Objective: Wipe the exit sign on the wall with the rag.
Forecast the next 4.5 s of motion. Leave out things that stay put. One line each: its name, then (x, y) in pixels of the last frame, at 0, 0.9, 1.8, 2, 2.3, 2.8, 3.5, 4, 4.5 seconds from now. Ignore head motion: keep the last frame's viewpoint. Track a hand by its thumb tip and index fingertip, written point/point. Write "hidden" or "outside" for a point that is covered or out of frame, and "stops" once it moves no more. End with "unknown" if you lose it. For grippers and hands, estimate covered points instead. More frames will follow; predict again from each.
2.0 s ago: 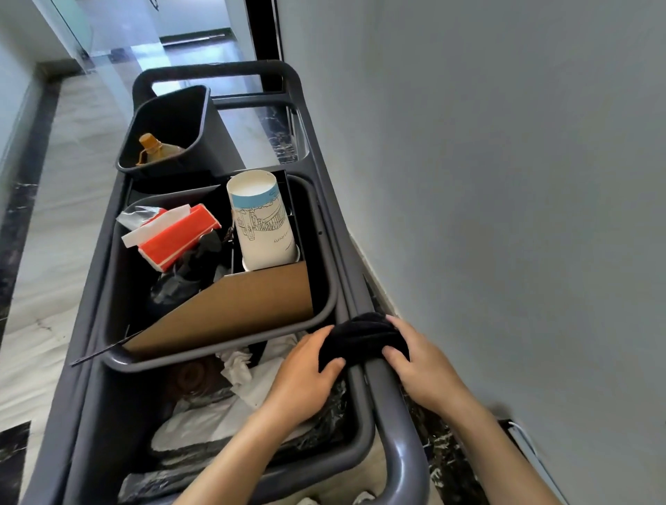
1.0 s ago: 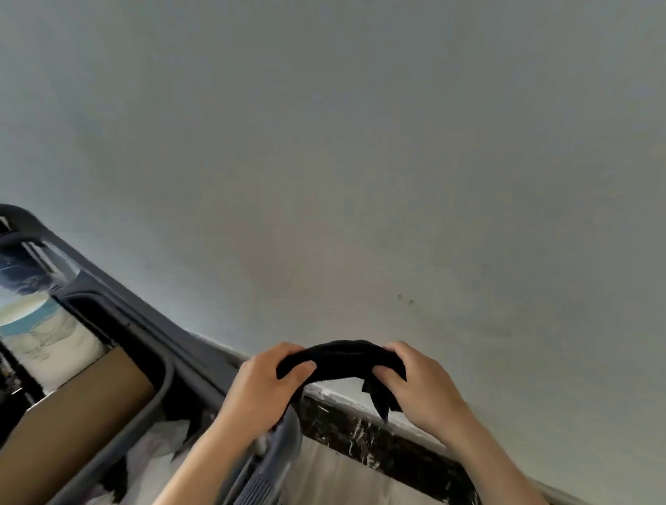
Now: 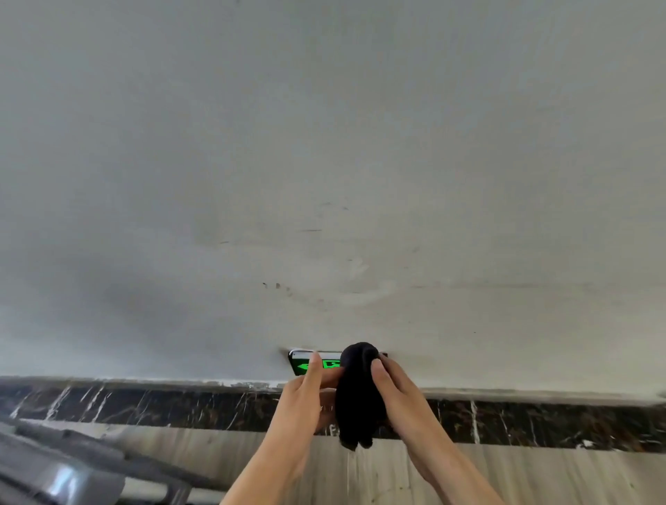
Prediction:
dark cloth rag: (359, 394) (350, 378) (345, 374) (324, 358) (303, 355) (304, 356) (317, 358) (339, 358) (351, 359)
left hand: (316, 352)/(352, 369) (318, 357)/(322, 348) (324, 312)/(329, 299) stops
right hand: (366, 362)/(358, 359) (344, 378)/(352, 361) (339, 377)/(342, 360) (329, 366)/(325, 350) (305, 360)/(297, 349) (302, 372)/(300, 353) (315, 372)/(314, 355) (335, 371)/(335, 354) (346, 373)/(348, 354)

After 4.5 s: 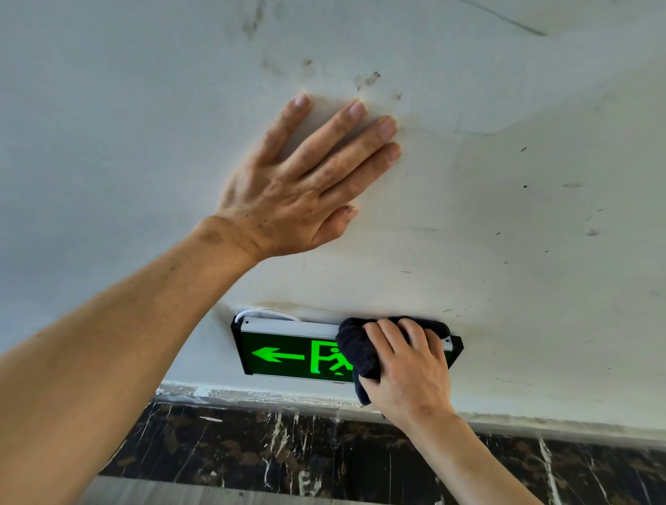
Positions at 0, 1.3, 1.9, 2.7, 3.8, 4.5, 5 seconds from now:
dark cloth rag: (377, 344) (401, 354) (452, 413) (460, 371) (437, 403) (398, 410) (363, 410)
right hand: (365, 374)/(372, 331) (402, 382)/(404, 347) (455, 411)/(455, 391) (452, 372)/(465, 345) (435, 404)/(438, 384) (401, 401)/(410, 392) (360, 404)/(371, 394)

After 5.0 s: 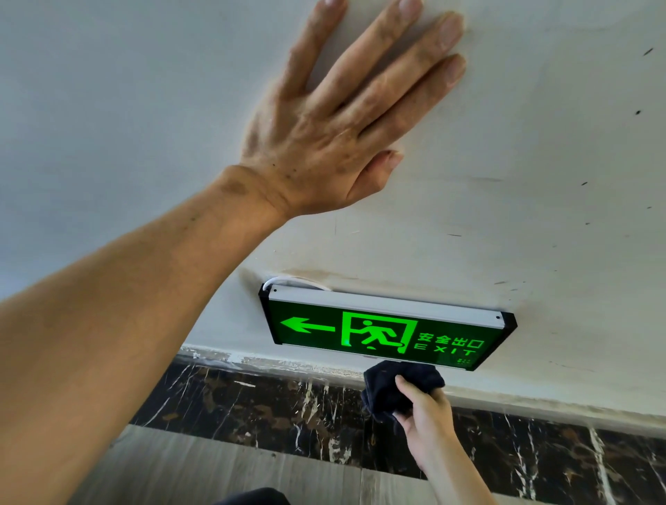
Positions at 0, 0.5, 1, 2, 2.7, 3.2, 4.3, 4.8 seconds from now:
dark cloth rag: (396, 386) (353, 382) (289, 374) hidden (494, 358) (465, 354) (270, 326) (359, 385)
left hand: (390, 126)/(437, 38) (392, 129)/(439, 40) (393, 137)/(439, 73) unknown
right hand: (394, 380)/(404, 371) (349, 373)/(358, 366) (286, 369)/(297, 361) unknown

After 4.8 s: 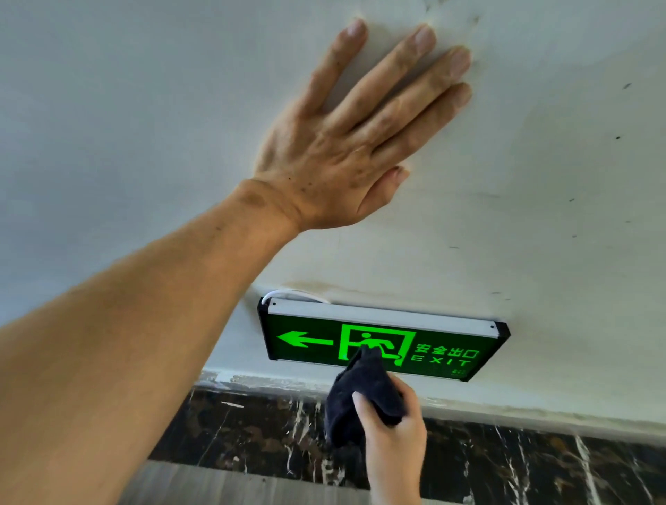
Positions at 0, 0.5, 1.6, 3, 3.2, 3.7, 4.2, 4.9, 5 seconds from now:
dark cloth rag: (360, 399) (475, 379) (348, 356) (455, 389) (439, 385) (378, 377) (320, 373) (264, 381) (278, 401)
right hand: (353, 394)/(374, 379) (463, 372)/(499, 369) (328, 362)/(338, 348) (448, 389)/(474, 378) (430, 386)/(453, 370) (371, 383)/(382, 366) (319, 375)/(327, 362) (268, 393)/(277, 369) (278, 411)/(287, 387)

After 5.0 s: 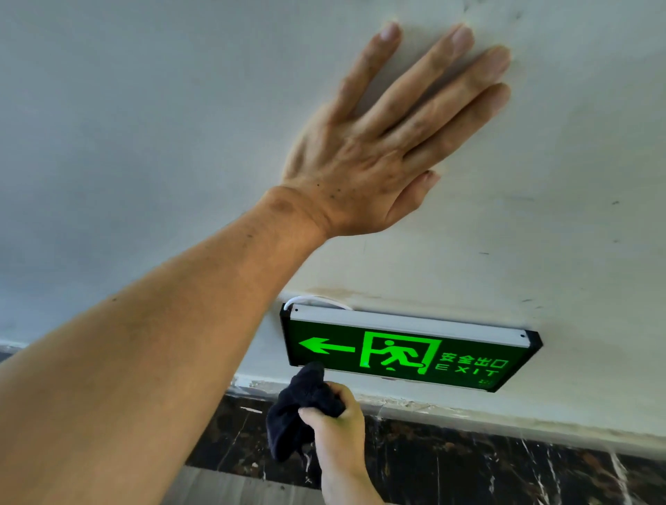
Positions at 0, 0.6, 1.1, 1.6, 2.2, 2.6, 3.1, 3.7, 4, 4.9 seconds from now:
dark cloth rag: (300, 408) (442, 438) (456, 466) (351, 430) (259, 346) (273, 314) (269, 327) (278, 361) (282, 368) (337, 425)
left hand: (422, 149)/(477, 65) (437, 258)/(436, 177) (427, 432)/(438, 415) (328, 417)/(360, 403) (258, 345)/(233, 335) (271, 331)/(254, 302) (271, 335)/(266, 315) (276, 369)/(278, 347) (278, 376)/(278, 353) (331, 422)/(332, 408)
right hand: (300, 418)/(309, 394) (438, 440)/(458, 402) (453, 450)/(468, 424) (439, 258)/(457, 184) (400, 216)/(414, 155) (396, 218)/(414, 153) (396, 218)/(414, 151) (396, 218)/(411, 152) (397, 218)/(412, 152) (394, 222)/(410, 152)

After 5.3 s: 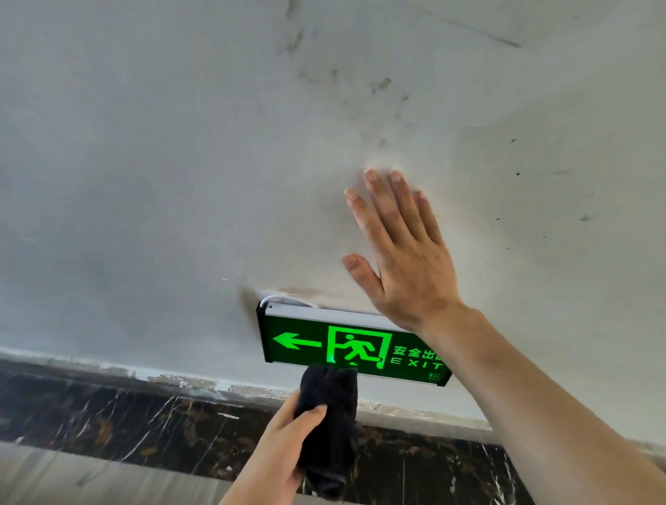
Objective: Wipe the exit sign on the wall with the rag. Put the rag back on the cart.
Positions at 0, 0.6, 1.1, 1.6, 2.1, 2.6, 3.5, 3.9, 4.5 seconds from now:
dark cloth rag: (328, 427) (365, 448) (384, 449) (489, 321) hidden hidden hidden hidden hidden
left hand: (326, 414)/(330, 389) (362, 430)/(372, 414) (371, 456)/(371, 435) (465, 324)/(413, 321) unknown
right hand: (350, 251)/(360, 190) (389, 411)/(377, 378) (417, 419)/(418, 392) (578, 292)/(605, 209) unknown

